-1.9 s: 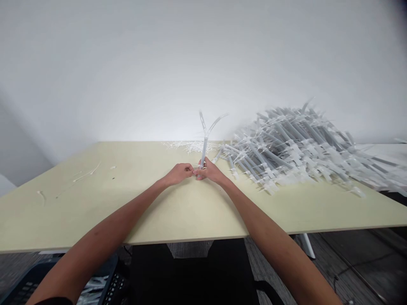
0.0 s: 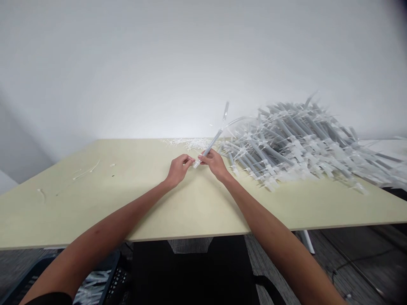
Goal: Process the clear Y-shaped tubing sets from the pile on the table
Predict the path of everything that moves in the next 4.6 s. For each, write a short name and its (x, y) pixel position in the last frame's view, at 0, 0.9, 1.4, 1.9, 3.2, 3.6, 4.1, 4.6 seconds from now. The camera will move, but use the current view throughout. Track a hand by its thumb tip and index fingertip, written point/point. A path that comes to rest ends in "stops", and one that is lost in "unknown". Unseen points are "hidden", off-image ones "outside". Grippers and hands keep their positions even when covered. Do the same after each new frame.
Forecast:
clear Y-shaped tubing set: (215, 139) (221, 141) (221, 141) (221, 142) (218, 145) (211, 149) (208, 148) (208, 147)
white zip tie: (195, 160) (195, 160) (194, 159) (193, 158) (195, 161) (199, 164) stops
left hand: (193, 159)/(193, 163) (196, 160)/(195, 165) (193, 157)/(193, 162) (190, 156)/(189, 161) (195, 163)/(193, 163) (199, 166)/(196, 173) (205, 175)/(196, 179) (194, 163)/(190, 171)
right hand: (199, 156)/(202, 155) (199, 156)/(201, 153) (198, 157)/(200, 154) (198, 155)/(200, 153) (207, 151)/(202, 149) (203, 153)/(204, 151) stops

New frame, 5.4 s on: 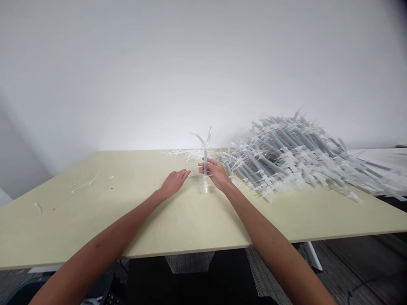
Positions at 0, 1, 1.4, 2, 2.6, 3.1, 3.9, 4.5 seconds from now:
right hand: (204, 164)/(203, 160) (202, 166)/(202, 160) (203, 166)/(203, 160) (202, 166)/(206, 159) (200, 167)/(203, 164) (200, 167)/(203, 163) (211, 156)/(210, 152) (199, 166)/(204, 162)

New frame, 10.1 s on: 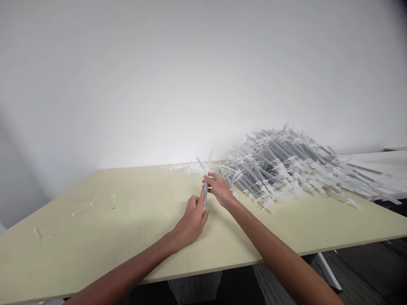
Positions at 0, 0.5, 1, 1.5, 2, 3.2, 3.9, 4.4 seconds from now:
clear Y-shaped tubing set: (206, 180) (210, 187) (207, 192) (207, 198) (209, 201) (210, 200) (213, 202) (212, 203)
right hand: (204, 177)/(206, 174) (208, 177)/(206, 175) (201, 179)/(204, 180) (195, 194)/(195, 189) (199, 184)/(200, 183) (205, 176)/(203, 183) (201, 181)/(205, 182) (198, 183)/(203, 183)

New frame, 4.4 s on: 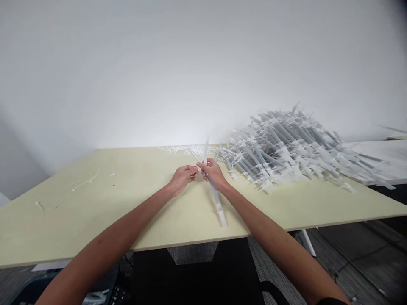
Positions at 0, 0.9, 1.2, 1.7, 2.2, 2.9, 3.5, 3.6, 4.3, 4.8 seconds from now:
left hand: (197, 169)/(197, 171) (197, 167)/(195, 170) (196, 168)/(194, 170) (196, 166)/(196, 170) (196, 165)/(196, 167) (197, 168)/(197, 180) (190, 160)/(197, 166) (192, 164)/(195, 168) (188, 161)/(191, 159) (181, 160)/(185, 156)
right hand: (198, 164)/(203, 164) (198, 167)/(201, 160) (200, 165)/(202, 161) (203, 160)/(201, 160) (201, 162)/(199, 165) (200, 162)/(202, 164) (207, 156)/(202, 161) (207, 156)/(203, 163) (209, 161)/(206, 159) (209, 162)/(206, 159)

